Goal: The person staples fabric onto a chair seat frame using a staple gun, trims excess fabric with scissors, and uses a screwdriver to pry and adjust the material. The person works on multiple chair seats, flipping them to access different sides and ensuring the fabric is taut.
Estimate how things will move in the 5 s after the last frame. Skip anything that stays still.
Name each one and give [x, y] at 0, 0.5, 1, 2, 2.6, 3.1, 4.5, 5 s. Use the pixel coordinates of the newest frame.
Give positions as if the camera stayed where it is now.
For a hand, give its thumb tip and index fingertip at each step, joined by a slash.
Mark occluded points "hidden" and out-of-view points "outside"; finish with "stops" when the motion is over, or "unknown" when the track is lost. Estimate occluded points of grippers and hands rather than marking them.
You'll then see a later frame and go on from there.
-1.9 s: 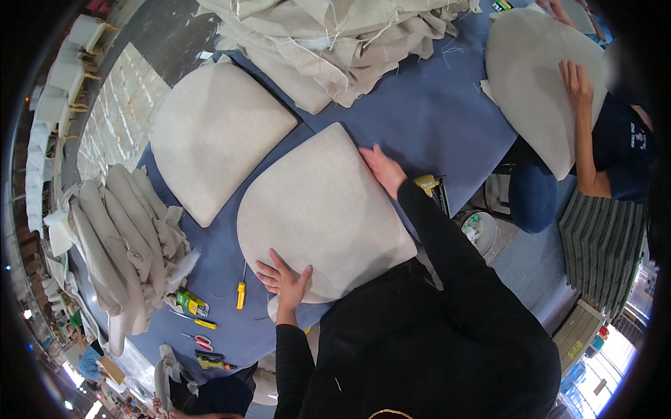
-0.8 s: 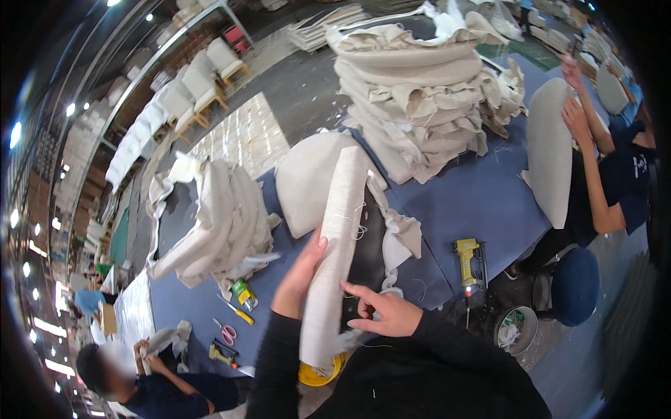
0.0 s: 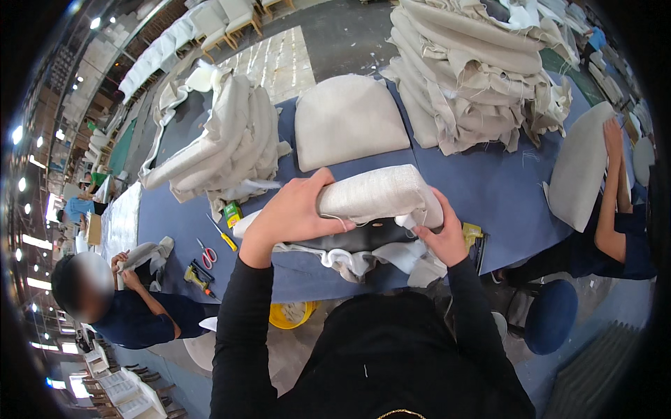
beige upholstered chair seat with black underside: [362, 222] [345, 200] [401, 225] [391, 225] stops
long yellow and blue screwdriver: [291, 228] [291, 228] [291, 228] [332, 292] [327, 290] [325, 282] [345, 294] [320, 304]
left hand: [345, 225]/[341, 185] [277, 212]/[265, 194] [321, 270]/[325, 277] [331, 303]/[329, 293] [326, 299]/[324, 290] [324, 294]/[322, 283] [340, 297]/[352, 304] [317, 312]/[317, 303]
right hand: [413, 229]/[433, 187] [439, 250]/[459, 237] [445, 270]/[461, 247] [370, 256]/[391, 229] [366, 252]/[391, 226] [372, 260]/[390, 230] [369, 257]/[392, 228] [372, 251]/[387, 228]

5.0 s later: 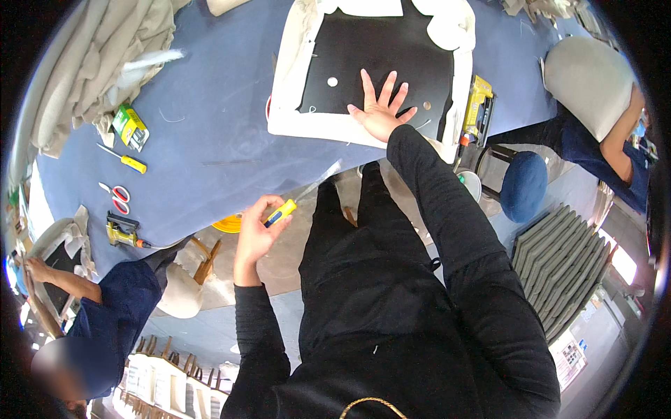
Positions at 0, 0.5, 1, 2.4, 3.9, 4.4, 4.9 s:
long yellow and blue screwdriver: [291, 204] [298, 171] [305, 177] [313, 182] [229, 233] [331, 130] [301, 113]
left hand: [288, 214]/[283, 201] [291, 188]/[289, 169] [299, 197]/[298, 180] [316, 195]/[306, 188] [264, 208]/[256, 197] [329, 128]/[324, 120] [308, 114]/[300, 106]
right hand: [345, 106]/[361, 72] [340, 108]/[358, 73] [338, 114]/[356, 78] [343, 117]/[365, 72] [343, 130]/[343, 126] [340, 138]/[336, 133] [336, 138]/[334, 133]

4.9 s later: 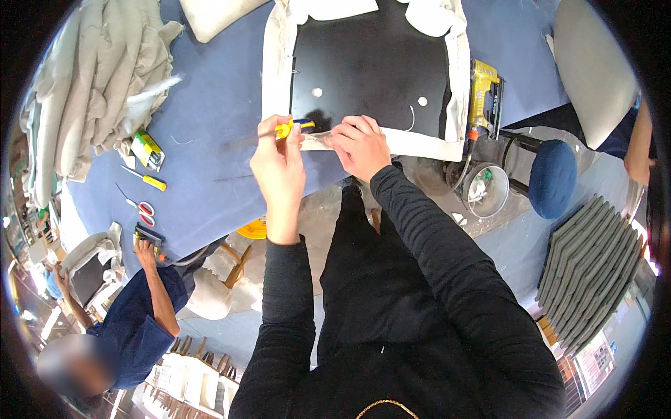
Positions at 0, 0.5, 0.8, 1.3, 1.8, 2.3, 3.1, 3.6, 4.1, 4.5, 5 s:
beige upholstered chair seat with black underside: [369, 71] [367, 72] [370, 69] [369, 63] [291, 86] [473, 66] [303, 5] [348, 3] outside outside [418, 23]
long yellow and blue screwdriver: [277, 132] [313, 137] [277, 143] [165, 110] [165, 110] [165, 110] hidden hidden hidden hidden hidden
yellow pneumatic staple gun: [484, 96] [484, 96] [484, 96] [484, 96] [484, 96] [476, 93] outside outside hidden hidden [592, 39]
left hand: [293, 129]/[284, 121] [312, 138]/[307, 128] [284, 140]/[276, 132] [300, 171]/[295, 159] [281, 179]/[199, 106] [412, 233]/[376, 112] unknown
right hand: [334, 146]/[331, 141] [335, 142]/[332, 139] [339, 145]/[336, 141] [447, 129]/[468, 119] [383, 181]/[372, 175] [466, 103]/[481, 87] [465, 14]/outside outside unknown

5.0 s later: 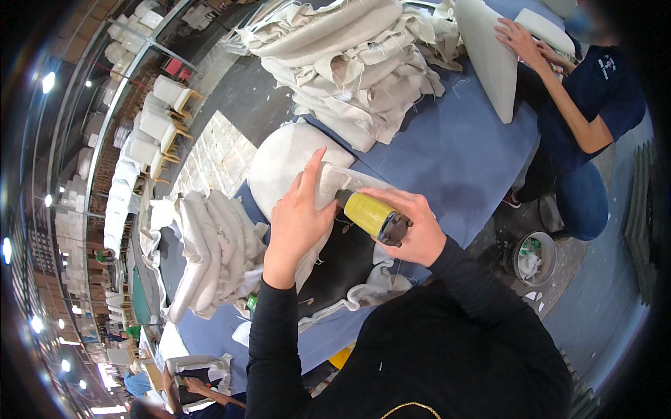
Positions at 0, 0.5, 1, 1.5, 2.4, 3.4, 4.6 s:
beige upholstered chair seat with black underside: [341, 249] [332, 248] [331, 252] [337, 249] [333, 240] [335, 232] [320, 231]
yellow pneumatic staple gun: [372, 216] [368, 210] [362, 204] [362, 212] [365, 208] [346, 235] [435, 234]
left hand: [332, 204]/[321, 147] [295, 181]/[311, 183] [314, 196]/[297, 170] [325, 206]/[310, 158] [306, 195]/[303, 180] [320, 229]/[318, 168] [315, 214]/[293, 178]
right hand: [380, 235]/[361, 191] [369, 222]/[353, 186] [363, 216]/[351, 183] [368, 227]/[350, 190] [365, 225]/[351, 190] [356, 250]/[338, 213] [436, 246]/[432, 225]

